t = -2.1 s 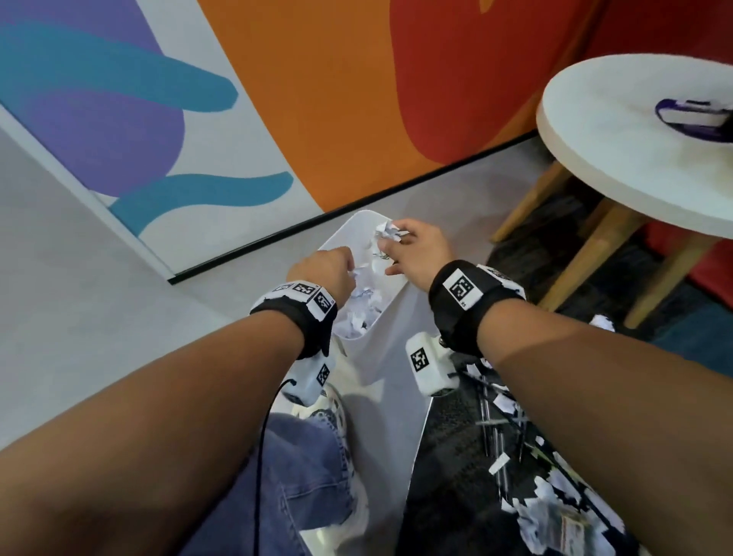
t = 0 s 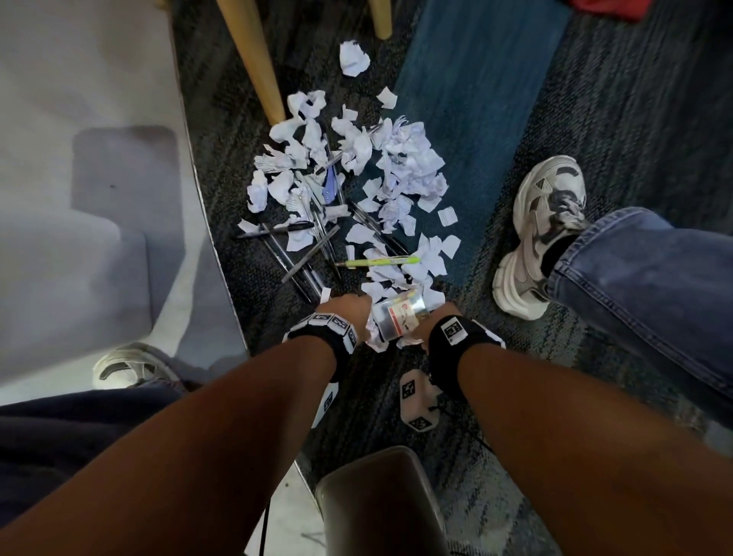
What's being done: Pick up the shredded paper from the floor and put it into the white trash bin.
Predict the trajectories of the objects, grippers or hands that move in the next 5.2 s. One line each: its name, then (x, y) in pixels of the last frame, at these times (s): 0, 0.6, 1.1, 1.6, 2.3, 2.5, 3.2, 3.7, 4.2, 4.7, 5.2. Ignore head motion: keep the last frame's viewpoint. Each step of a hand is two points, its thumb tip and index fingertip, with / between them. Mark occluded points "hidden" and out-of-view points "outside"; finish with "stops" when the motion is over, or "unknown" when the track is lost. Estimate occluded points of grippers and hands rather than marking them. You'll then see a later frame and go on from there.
bunch of white paper scraps: (374, 329) (339, 297) (39, 226) outside hidden hidden hidden hidden hidden hidden hidden
bunch of white paper scraps: hidden hidden (99, 201) outside hidden hidden hidden hidden hidden hidden hidden
small white paper scraps: hidden hidden hidden hidden hidden hidden (347, 324) (342, 298) (351, 316) (345, 307) (325, 285)
small white paper scraps: hidden hidden hidden hidden hidden hidden hidden hidden (365, 309) (366, 311) (357, 289)
left hand: (366, 334)/(362, 311) (331, 286)/(324, 288) outside outside outside (193, 261)/(196, 252) (348, 338)/(339, 296) (346, 318)/(353, 307) (348, 310)/(343, 313) (343, 314)/(341, 292) (319, 289)/(319, 288)

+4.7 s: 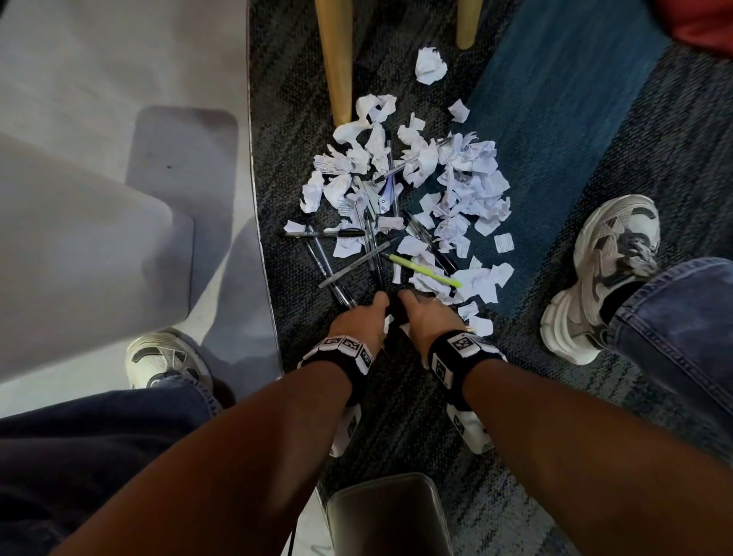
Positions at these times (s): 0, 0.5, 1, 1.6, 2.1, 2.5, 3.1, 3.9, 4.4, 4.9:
small white paper scraps: (387, 323) (374, 301) (169, 238) outside hidden hidden hidden hidden hidden hidden
small white paper scraps: (405, 329) (405, 308) (266, 229) outside hidden hidden hidden hidden hidden hidden
bunch of white paper scraps: hidden hidden hidden hidden hidden hidden (417, 251) (427, 264) stops
bunch of white paper scraps: hidden hidden hidden hidden hidden hidden (446, 292) (457, 289) (447, 288) (454, 278)
yellow-green pen: (424, 271) (424, 271) (424, 271) (424, 271) (424, 271) (424, 271) (424, 271) (424, 271) (428, 296) (387, 312)
left hand: (384, 331)/(384, 307) (367, 304)/(366, 302) (177, 239)/(170, 235) outside outside (128, 179)/(141, 169) (390, 275)/(396, 267) (397, 274)/(419, 253) (415, 292)/(432, 268) (410, 278)/(429, 258)
right hand: (408, 329)/(404, 299) (414, 307)/(406, 308) (273, 236)/(270, 240) outside outside (197, 174)/(175, 168) (453, 291)/(462, 277) (437, 298)/(449, 282) (431, 287)/(435, 283) (440, 278)/(443, 268)

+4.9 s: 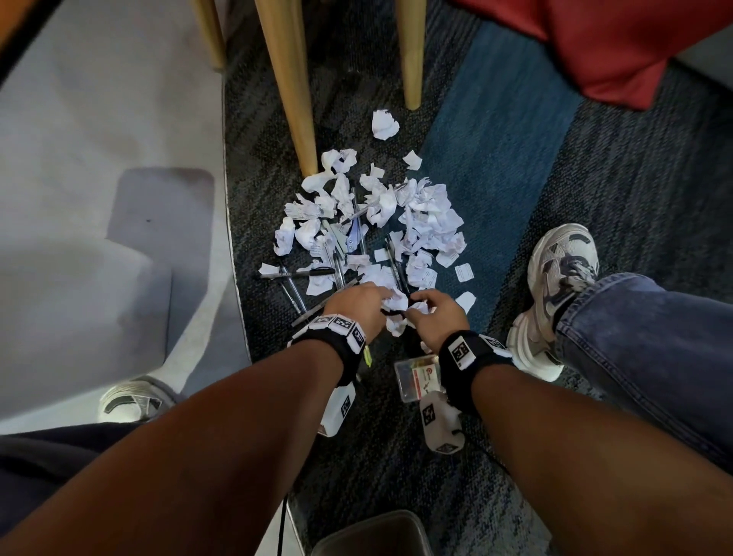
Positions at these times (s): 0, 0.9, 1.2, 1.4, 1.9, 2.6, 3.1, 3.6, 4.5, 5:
bunch of white paper scraps: (393, 298) (193, 204) outside outside hidden hidden hidden hidden hidden hidden
bunch of white paper scraps: (419, 308) (307, 210) outside outside hidden hidden hidden hidden hidden hidden
small white paper scraps: hidden hidden hidden hidden hidden hidden (394, 329) (440, 339) (429, 333) (380, 287)
left hand: (378, 311)/(395, 291) (193, 218)/(199, 231) outside outside outside (208, 214)/(213, 219) (355, 302)/(352, 307) (398, 339)/(413, 318) (384, 328)/(398, 328) (364, 286)/(381, 270)
right hand: (406, 309)/(409, 300) (292, 234)/(295, 196) outside outside outside (252, 185)/(258, 186) (417, 312)/(417, 309) (452, 328)/(470, 334) (443, 334)/(432, 331) (391, 301)/(385, 290)

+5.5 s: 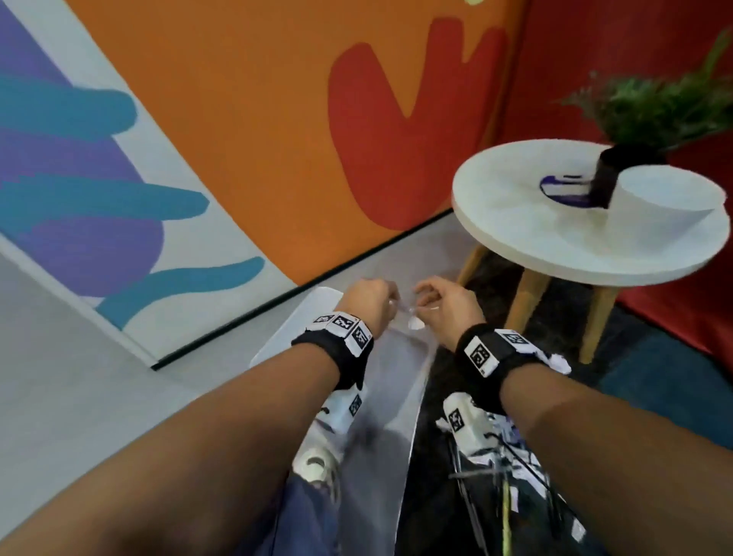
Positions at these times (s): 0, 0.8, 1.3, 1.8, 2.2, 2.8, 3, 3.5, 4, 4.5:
small white paper scraps: hidden hidden hidden (630, 552) (623, 544) (617, 544) (614, 527) (609, 518) (613, 531) (573, 439)
left hand: (393, 306)/(397, 303) (320, 346)/(321, 331) (499, 376)/(507, 379) (559, 503)/(559, 513) (584, 543)/(595, 542) (587, 531)/(603, 520) (576, 519)/(588, 518) (577, 524)/(580, 527) (570, 530)/(581, 541) (541, 439)/(545, 442)
right hand: (419, 314)/(413, 300) (358, 324)/(355, 326) (507, 395)/(502, 397) outside/(590, 555) outside/(636, 524) outside/(598, 496) (615, 544)/(607, 515) (612, 529)/(603, 499) (613, 542)/(608, 537) (569, 449)/(566, 437)

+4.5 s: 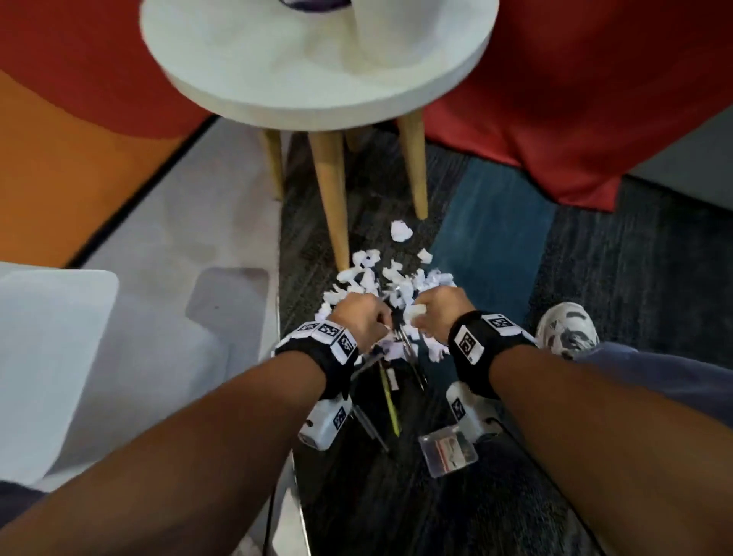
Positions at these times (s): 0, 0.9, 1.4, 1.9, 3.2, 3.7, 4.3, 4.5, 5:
small white paper scraps: (413, 313) (60, 339) hidden hidden hidden hidden hidden hidden hidden
small white paper scraps: hidden hidden hidden hidden (382, 332) (391, 340) (121, 266) (13, 305) hidden
bunch of white paper scraps: hidden hidden hidden hidden (431, 348) (435, 340) (176, 243) (49, 279) hidden
left hand: (385, 329)/(390, 329) (50, 364)/(48, 346) (131, 285)/(128, 274) (348, 321)/(348, 315) (389, 376)/(401, 342) (384, 356)/(384, 350) (125, 281)/(110, 285) (19, 324)/outside (23, 363)/(10, 338)
right hand: (414, 322)/(410, 310) (82, 341)/(74, 321) (157, 274)/(156, 271) (406, 319)/(395, 324) (429, 355)/(432, 346) (426, 347)/(440, 336) (163, 259)/(187, 240) (37, 298)/(63, 271) (45, 338)/(66, 294)

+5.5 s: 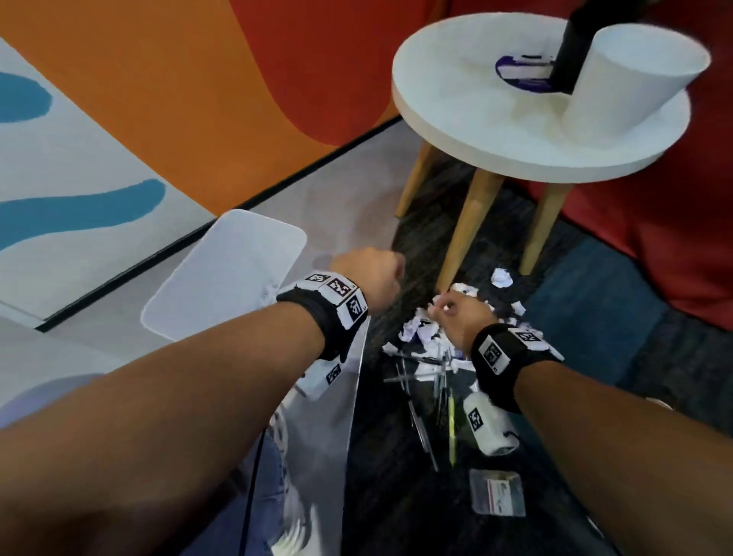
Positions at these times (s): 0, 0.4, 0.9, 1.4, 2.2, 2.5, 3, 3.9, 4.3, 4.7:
bunch of white paper scraps: hidden (527, 359) (523, 369) (513, 370) (517, 372) (500, 384) (500, 365) (234, 236) (235, 265) hidden
small white paper scraps: hidden hidden hidden hidden (468, 364) (468, 374) (472, 338) (198, 219) hidden hidden
left hand: (393, 278)/(399, 277) (453, 336)/(448, 341) (462, 372)/(476, 355) (458, 358)/(469, 359) (456, 370)/(460, 357) (460, 369)/(461, 364) (470, 338)/(468, 334) (201, 235)/(192, 244) (192, 279)/(191, 282) (257, 224)/(264, 225)
right hand: (428, 308)/(433, 314) (509, 380)/(512, 385) (514, 384)/(526, 368) (513, 372)/(513, 369) (513, 367)/(514, 366) (496, 375)/(499, 376) (501, 360)/(506, 357) (222, 230)/(226, 226) (224, 251)/(234, 239) (296, 225)/(295, 220)

